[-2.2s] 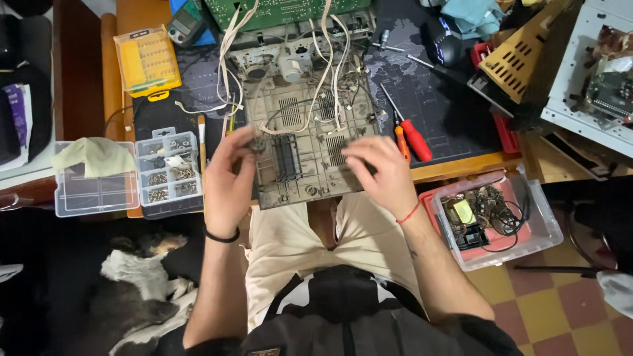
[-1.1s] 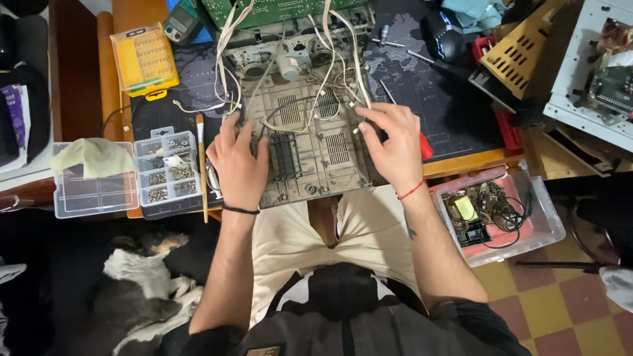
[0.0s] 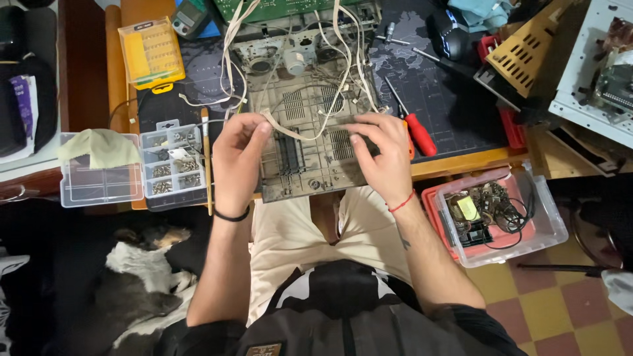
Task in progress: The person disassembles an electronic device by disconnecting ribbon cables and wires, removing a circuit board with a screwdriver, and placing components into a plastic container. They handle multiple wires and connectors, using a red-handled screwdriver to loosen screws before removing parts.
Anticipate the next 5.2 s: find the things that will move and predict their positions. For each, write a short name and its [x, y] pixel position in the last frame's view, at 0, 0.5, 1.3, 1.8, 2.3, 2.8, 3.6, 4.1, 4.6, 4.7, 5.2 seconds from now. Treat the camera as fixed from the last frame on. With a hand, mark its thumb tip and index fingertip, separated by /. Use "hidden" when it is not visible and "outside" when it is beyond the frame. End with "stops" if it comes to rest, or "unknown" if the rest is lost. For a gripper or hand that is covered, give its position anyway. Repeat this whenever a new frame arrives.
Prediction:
thin black wire: [284, 147] [269, 198] [292, 151] [415, 206] [541, 267] [527, 267] [513, 249] [517, 240] hidden hidden hidden
long white ribbon cable: [342, 83] [334, 84] [337, 96] stops
left hand: [267, 124]/[269, 122] [280, 160]/[281, 157] [304, 165]/[306, 164] [420, 194]/[422, 183] [466, 236]/[477, 238] [485, 212]/[498, 207] [499, 208]/[509, 209] [501, 227]/[517, 230] [495, 223]/[513, 227] [488, 226]/[505, 228] [388, 208]/[407, 204]
right hand: [354, 136]/[345, 128] [340, 136]/[335, 128] [336, 154]/[330, 136] [411, 202]/[412, 198] [566, 259]/[565, 257] [537, 269]/[541, 268] [527, 252]/[530, 252] [532, 248]/[535, 248] [505, 243]/[502, 244] [491, 242]/[486, 243] [447, 215]/[441, 219]

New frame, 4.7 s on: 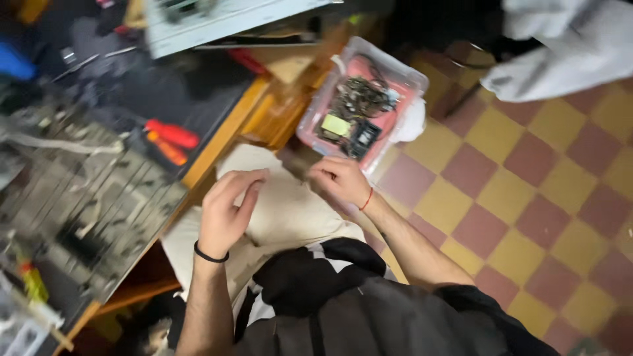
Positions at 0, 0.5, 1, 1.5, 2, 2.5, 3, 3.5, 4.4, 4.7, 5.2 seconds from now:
long white ribbon cable: [49, 177] [49, 177] [49, 177] [49, 177] [49, 177] [14, 160] outside outside outside outside outside
medium white ribbon cable: [64, 144] [64, 144] [64, 144] [33, 136] [4, 150] outside [5, 162] stops
left hand: [257, 181]/[267, 174] [135, 259]/[141, 245] [48, 290]/[46, 276] [57, 244]/[33, 218] [37, 229]/[22, 210] [25, 223]/[50, 204] outside outside outside outside outside
right hand: [311, 169]/[311, 172] [214, 205]/[217, 211] [94, 202]/[84, 205] [68, 193]/[49, 173] [43, 208]/[32, 202] [47, 242]/[36, 236] [68, 175]/[65, 174] [58, 169]/[48, 164] [87, 163]/[86, 154] [98, 155]/[93, 152] [50, 244]/[42, 250]

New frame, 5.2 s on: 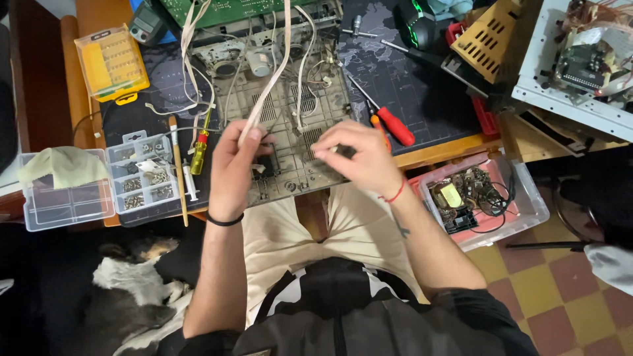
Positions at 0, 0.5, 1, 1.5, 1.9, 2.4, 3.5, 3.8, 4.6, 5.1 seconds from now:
short white connector cable: [316, 67] [316, 67] [315, 69] [349, 123] [369, 141] [391, 167] [430, 215] [445, 229] [559, 248] [530, 234]
long white ribbon cable: [278, 71] [276, 71] [283, 71] [282, 68] [296, 72] [302, 95] stops
thin white cable: [274, 54] [271, 57] [269, 75] [271, 72] [287, 78] [292, 62] stops
left hand: [256, 131]/[266, 126] [258, 128]/[253, 127] [266, 128]/[263, 118] [259, 125]/[256, 114] [288, 134]/[279, 121] [358, 180]/[358, 171] [396, 174]/[402, 172] [433, 186]/[437, 187] [448, 222]/[460, 217] [424, 212]/[429, 214]
right hand: [319, 151]/[316, 151] [315, 120]/[308, 111] [321, 105]/[319, 108] [364, 135]/[358, 141] [385, 144]/[383, 143] [399, 164]/[396, 160] [435, 206]/[423, 179] [466, 211]/[437, 212] [534, 244]/[542, 245] [526, 230]/[529, 229]

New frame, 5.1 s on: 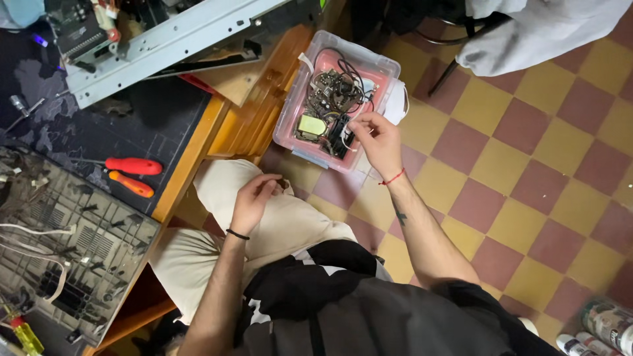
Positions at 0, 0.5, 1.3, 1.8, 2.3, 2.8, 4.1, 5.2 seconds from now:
red-handled screwdriver: [127, 165] [127, 165] [127, 165] [127, 165] [127, 165] [109, 173] [123, 136] [123, 136]
small orange-handled screwdriver: [128, 183] [128, 183] [128, 183] [128, 183] [128, 183] [111, 187] [117, 155] [117, 155]
yellow-green screwdriver with red band: [23, 331] [23, 331] [23, 331] [23, 331] [23, 331] [23, 331] [23, 331] outside
left hand: [273, 181]/[280, 177] [272, 179]/[279, 174] [268, 183]/[274, 176] [175, 280]/[189, 268] [54, 352]/[38, 345] outside/[48, 351] outside outside
right hand: [351, 124]/[353, 121] [353, 118]/[354, 115] [327, 133]/[329, 134] [212, 218]/[212, 226] [92, 274]/[85, 276] [78, 238]/[64, 243] [91, 238]/[82, 240] [54, 323]/[54, 326]

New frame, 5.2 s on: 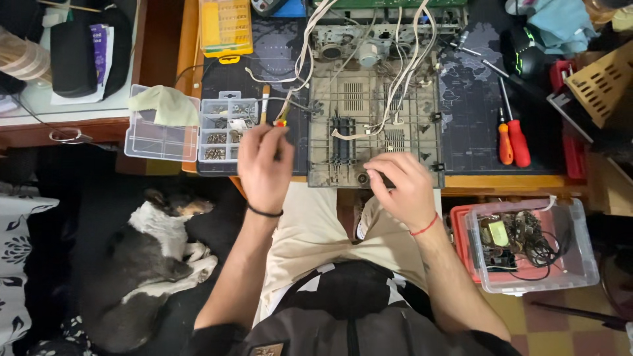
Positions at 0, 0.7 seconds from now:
yellow-green screwdriver with red band: [281, 121] [344, 165]
left hand: [279, 138]/[286, 132] [345, 194]/[352, 190]
right hand: [372, 168]/[365, 169] [346, 174]/[342, 156]

